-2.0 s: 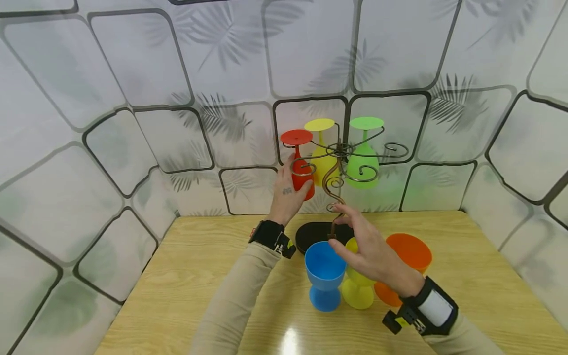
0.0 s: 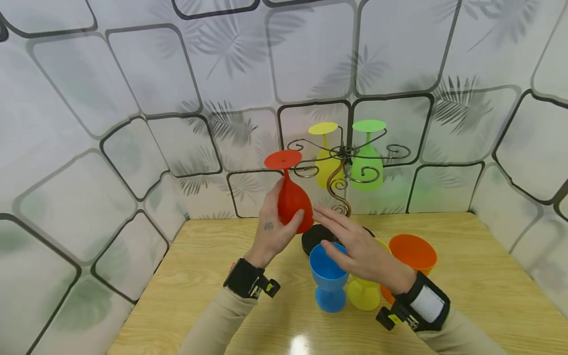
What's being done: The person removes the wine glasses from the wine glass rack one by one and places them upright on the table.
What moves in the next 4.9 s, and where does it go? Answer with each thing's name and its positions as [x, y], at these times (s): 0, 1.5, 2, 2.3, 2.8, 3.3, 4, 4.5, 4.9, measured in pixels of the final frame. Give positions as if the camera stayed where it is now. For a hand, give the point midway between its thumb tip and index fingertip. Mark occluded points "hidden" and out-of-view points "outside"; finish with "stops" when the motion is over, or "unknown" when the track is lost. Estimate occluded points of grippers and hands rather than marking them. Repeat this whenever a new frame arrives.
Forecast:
red plastic wine glass: [292, 197] [298, 234] [307, 236] [306, 236] [306, 253] [315, 274] [332, 303] [335, 310] [336, 312]
left hand: [293, 193] [280, 210] [290, 222] [286, 223] [292, 230] [304, 249] [331, 289] [335, 300] [336, 301]
right hand: [317, 231] [311, 250] [316, 238] [312, 236] [313, 240] [318, 258] [332, 291] [335, 301] [336, 301]

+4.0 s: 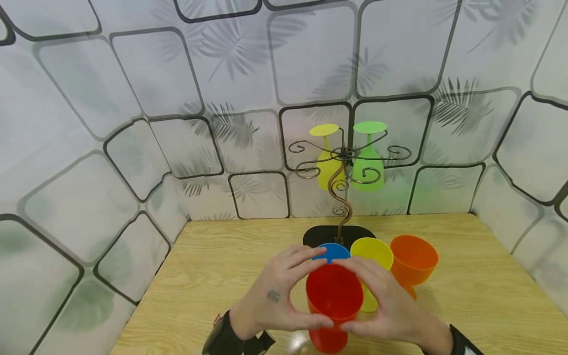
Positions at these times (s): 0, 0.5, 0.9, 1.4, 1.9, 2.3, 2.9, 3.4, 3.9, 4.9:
left hand: [332, 289] [336, 300] [337, 301] [337, 300] [336, 298] [338, 296] [333, 242] [342, 217] [355, 206] [369, 201]
right hand: [333, 291] [337, 301] [338, 301] [337, 301] [335, 302] [338, 299] [379, 224] [382, 193] [378, 179] [366, 176]

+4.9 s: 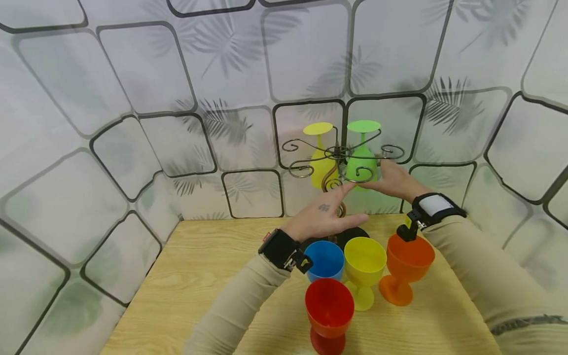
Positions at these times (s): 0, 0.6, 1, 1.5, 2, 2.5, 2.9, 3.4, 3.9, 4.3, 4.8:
green plastic wine glass: [362, 161] [359, 160] [364, 160] [364, 163] [355, 162] [356, 160] [366, 159] [376, 163] [390, 170] [395, 175] [399, 184]
right hand: [359, 174] [360, 161] [361, 166] [360, 171] [353, 163] [352, 164] [361, 164] [372, 171] [390, 166] [395, 172] [398, 181]

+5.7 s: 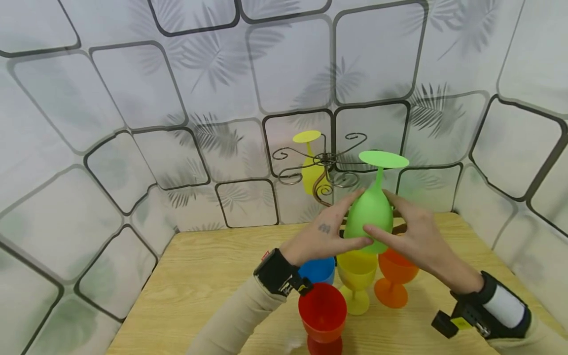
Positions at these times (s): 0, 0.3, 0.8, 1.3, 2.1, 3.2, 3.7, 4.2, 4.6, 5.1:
green plastic wine glass: [371, 212] [365, 215] [366, 233] [377, 247] [387, 271] [372, 297] [367, 304] [366, 307] stops
left hand: [368, 213] [364, 214] [363, 224] [359, 226] [370, 253] [362, 280] [359, 290] [358, 292] [358, 293] [359, 288]
right hand: [372, 207] [386, 202] [371, 243] [380, 255] [397, 269] [379, 296] [376, 304] stops

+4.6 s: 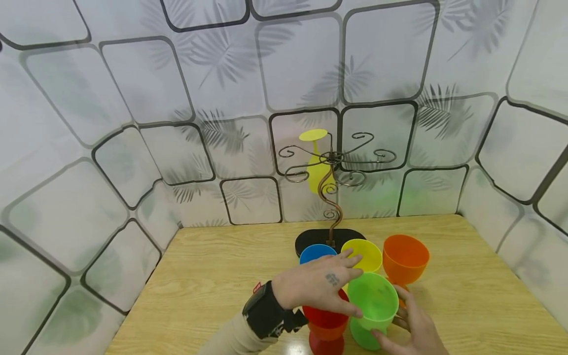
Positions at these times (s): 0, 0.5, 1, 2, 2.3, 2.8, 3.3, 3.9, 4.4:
left hand: [364, 292] [364, 287] [331, 241] [300, 176] [301, 175] [311, 169] [315, 165] [318, 165] unknown
right hand: [378, 307] [378, 306] [381, 309] [382, 251] [370, 245] [368, 253] [374, 253] [378, 258] [384, 259]

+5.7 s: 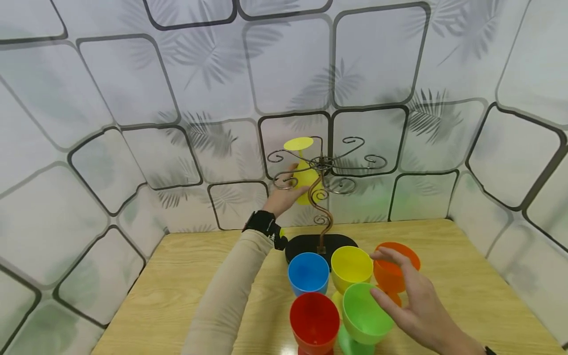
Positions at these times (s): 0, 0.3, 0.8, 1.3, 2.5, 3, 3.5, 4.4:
yellow plastic wine glass: [305, 177] [300, 179] [290, 185] [284, 194] [272, 226] [272, 235] [274, 236] [312, 252]
left hand: [304, 175] [298, 175] [289, 180] [282, 190] [270, 225] [268, 235] [269, 237] [307, 241]
right hand: [373, 268] [373, 268] [370, 268] [369, 268] [365, 270] [362, 271] [341, 273] [338, 280]

